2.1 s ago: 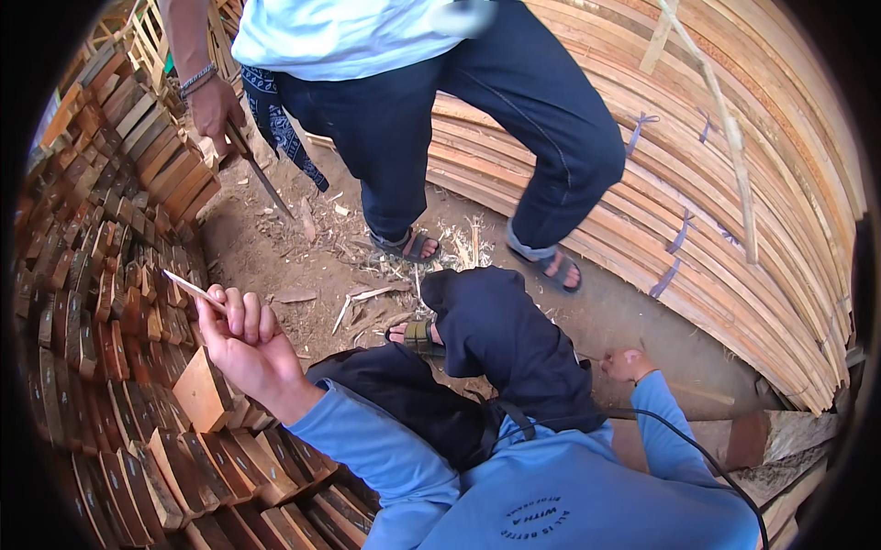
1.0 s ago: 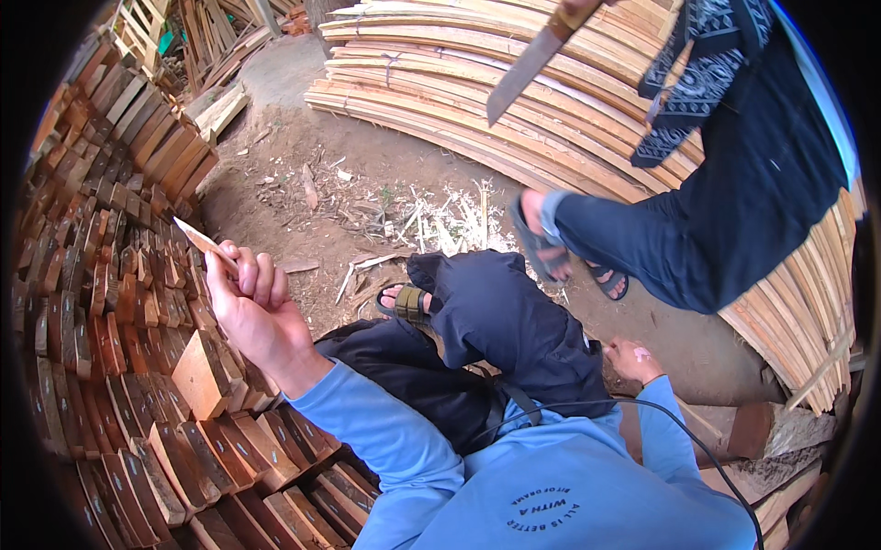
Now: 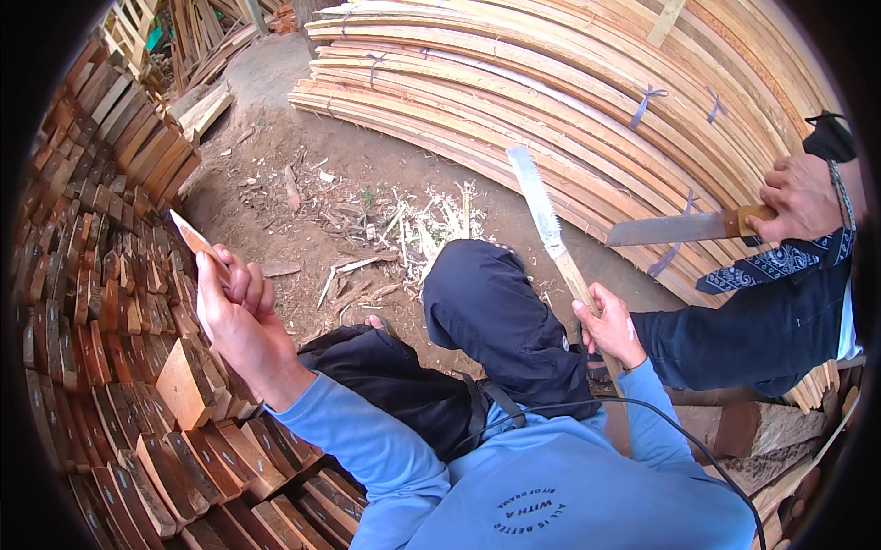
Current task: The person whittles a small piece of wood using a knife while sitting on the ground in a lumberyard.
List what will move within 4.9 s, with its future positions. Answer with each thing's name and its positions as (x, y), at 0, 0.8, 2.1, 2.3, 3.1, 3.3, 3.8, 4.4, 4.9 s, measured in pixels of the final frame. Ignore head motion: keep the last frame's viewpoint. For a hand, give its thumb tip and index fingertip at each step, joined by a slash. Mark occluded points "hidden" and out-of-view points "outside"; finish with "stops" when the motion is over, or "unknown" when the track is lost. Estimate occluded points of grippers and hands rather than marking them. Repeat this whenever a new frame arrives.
small pointed piece of wood: (201, 243) (405, 239) (412, 230) (438, 216) (379, 228) (381, 234) (380, 237) (398, 234) (390, 241)
long wooden-handled saw knife: (573, 276) (387, 169) (386, 179) (418, 156) (531, 151) (487, 142) (383, 136) (394, 129) (360, 124)
left hand: (199, 253)/(226, 255) (410, 231)/(414, 247) (420, 233)/(416, 242) (433, 227)/(433, 238) (395, 223)/(389, 218) (390, 225)/(381, 227) (389, 224)/(385, 233) (403, 224)/(397, 237) (399, 225)/(392, 236)
right hand: (578, 301)/(586, 305) (526, 249)/(547, 253) (520, 242)/(547, 248) (525, 205)/(549, 216) (598, 187)/(596, 217) (573, 199)/(579, 234) (510, 253)/(526, 258) (514, 241)/(531, 255) (498, 255)/(520, 272)

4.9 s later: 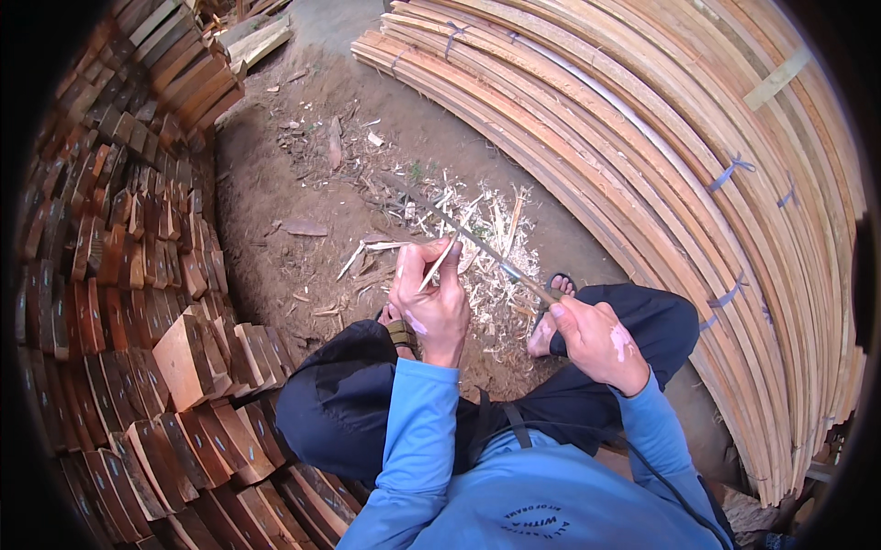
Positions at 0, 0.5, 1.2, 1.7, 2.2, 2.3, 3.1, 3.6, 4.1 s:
small pointed piece of wood: (440, 260) (439, 251) (493, 255) (535, 256) (458, 243) (455, 244) (469, 237) (493, 238) (458, 243)
long wooden-handled saw knife: (527, 282) (520, 270) (555, 201) (553, 167) (540, 241) (541, 255) (549, 210) (561, 217) (530, 255)
left hand: (455, 243)/(444, 254) (448, 245)/(439, 256) (500, 255)/(490, 263) (515, 273)/(523, 266) (463, 250)/(460, 255) (462, 247)/(458, 253) (472, 253)/(468, 258) (487, 253)/(481, 260) (463, 248)/(460, 257)
right hand: (553, 308)/(568, 328) (548, 298)/(562, 315) (552, 227)/(552, 253) (553, 216)/(560, 229) (569, 263)/(596, 279) (570, 277)/(600, 289) (572, 239)/(591, 258) (581, 242)/(595, 261) (554, 270)/(576, 284)

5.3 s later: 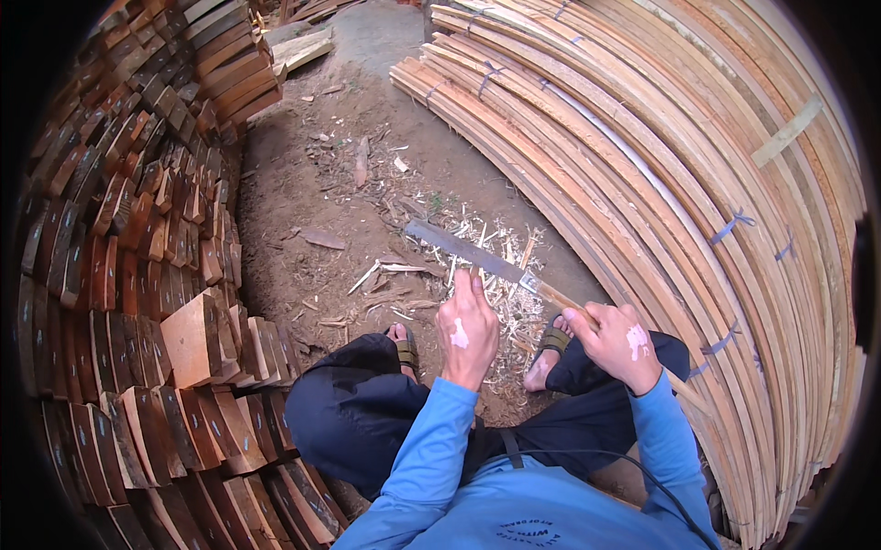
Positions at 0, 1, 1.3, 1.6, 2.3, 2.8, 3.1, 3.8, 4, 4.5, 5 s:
small pointed piece of wood: (474, 275) (477, 274) (487, 268) (471, 270) (510, 272) (482, 272) (522, 277) (482, 274) (518, 281) (491, 281) (478, 271)
long wooden-handled saw knife: (549, 293) (537, 277) (554, 240) (548, 280) (562, 234) (557, 292) (567, 245) (543, 272) (568, 237) (552, 286) (552, 284)
left hand: (478, 280)/(475, 286) (475, 280)/(471, 284) (483, 284)/(480, 291) (473, 276)/(471, 285) (496, 285)/(493, 296) (481, 276)/(494, 292) (514, 288)/(517, 304) (484, 277)/(491, 292) (507, 288)/(511, 304) (492, 285)/(490, 293) (491, 288)/(487, 291)
right hand: (569, 316)/(586, 328) (551, 296)/(568, 304) (561, 264)/(580, 283) (566, 296)/(587, 314) (563, 258)/(580, 280) (574, 310)/(591, 324) (575, 268)/(591, 290) (558, 288)/(577, 304) (573, 257)/(588, 281) (568, 307)/(588, 319) (571, 301)/(589, 319)

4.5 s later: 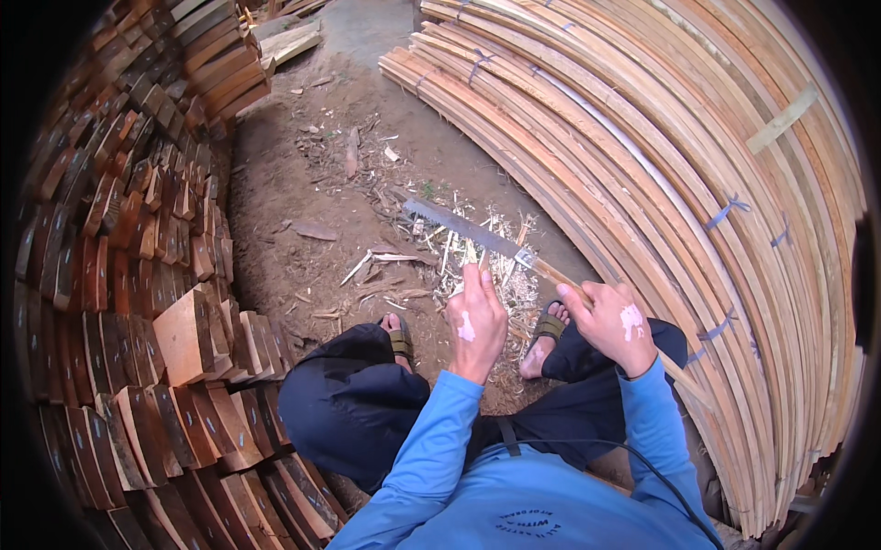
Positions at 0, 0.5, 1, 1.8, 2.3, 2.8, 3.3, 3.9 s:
small pointed piece of wood: (483, 267) (470, 258) (465, 260) (482, 257) (475, 264) (472, 258) (474, 261) (484, 268)
long wooden-handled saw knife: (545, 271) (545, 269) (524, 262) (566, 233) (541, 270) (546, 221) (534, 267) (554, 277)
right hand: (561, 292)/(583, 304) (565, 286)/(584, 304) (543, 272)/(563, 286) (577, 258)/(592, 285) (558, 288)/(577, 299) (555, 246)/(573, 266) (550, 285)/(569, 300) (570, 293)/(586, 308)

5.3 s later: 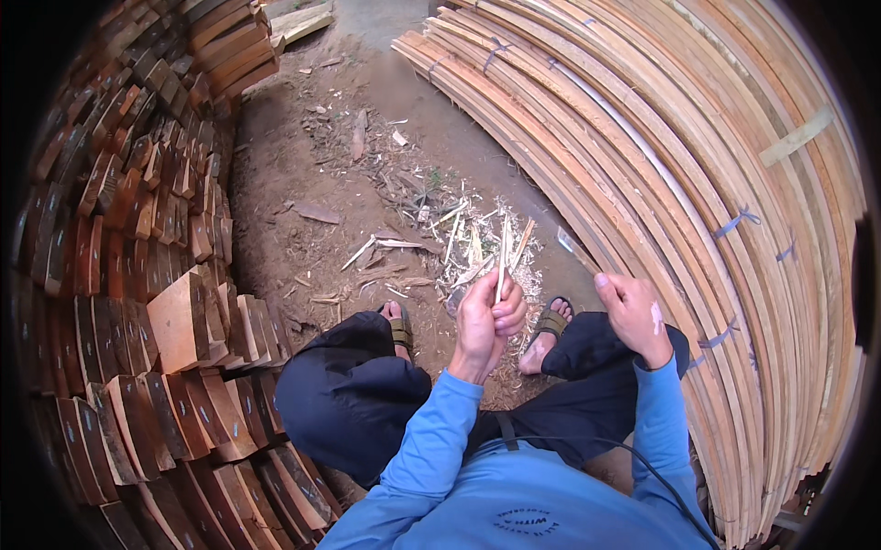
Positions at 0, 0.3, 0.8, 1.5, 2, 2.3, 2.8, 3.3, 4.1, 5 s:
small pointed piece of wood: (501, 269) (497, 283) (503, 277) (519, 284) (497, 272) (482, 267) (492, 275) (531, 279) (510, 272) (505, 265)
long wooden-handled saw knife: (582, 257) (575, 285) (576, 268) (572, 240) (560, 278) (571, 265) (563, 287) (583, 276) (588, 278) (572, 261)
left hand: (493, 267)/(500, 297) (492, 266)/(497, 297) (500, 274)/(501, 301) (510, 282)/(517, 312) (489, 270)/(503, 303) (482, 267)/(494, 296) (484, 267)/(496, 300) (519, 281)/(526, 312) (507, 278)/(517, 299) (502, 271)/(512, 289)
right hand: (595, 278)/(611, 301) (590, 301)/(611, 312) (591, 289)/(606, 308) (583, 258)/(594, 285) (582, 284)/(598, 303) (588, 282)/(601, 304) (579, 302)/(601, 317) (597, 293)/(610, 318) (600, 297)/(612, 322) (582, 282)/(590, 306)

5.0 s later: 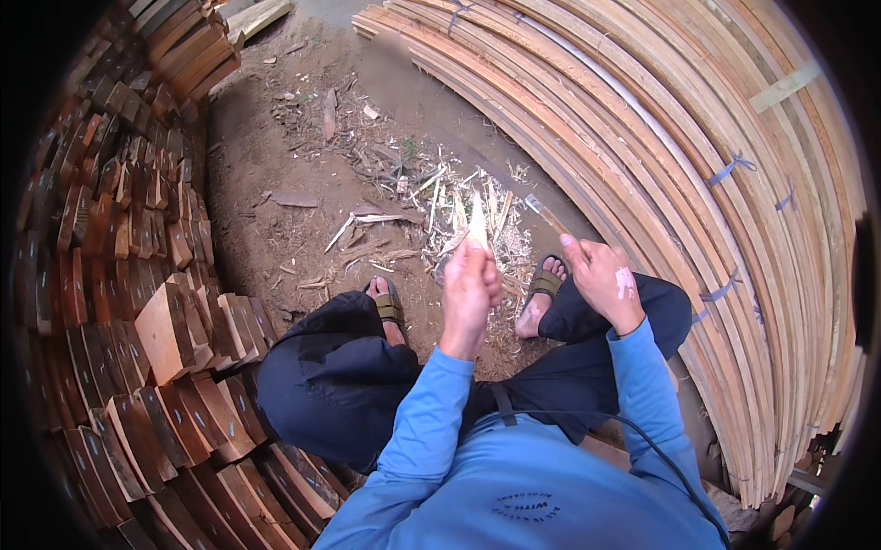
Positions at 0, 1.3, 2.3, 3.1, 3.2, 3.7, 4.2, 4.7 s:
small pointed piece of wood: (478, 232) (481, 250) (477, 246) (475, 236) (477, 238) (467, 228) (470, 243) (462, 227)
long wooden-handled saw knife: (552, 220) (554, 266) (544, 267) (549, 255) (544, 249) (548, 223) (532, 252) (541, 248)
right hand: (564, 242)/(577, 267) (568, 287)/(589, 301) (558, 285)/(574, 295) (562, 275)/(585, 291) (560, 269)/(581, 284) (561, 246)/(574, 268) (548, 257)/(569, 271) (555, 267)/(573, 282)

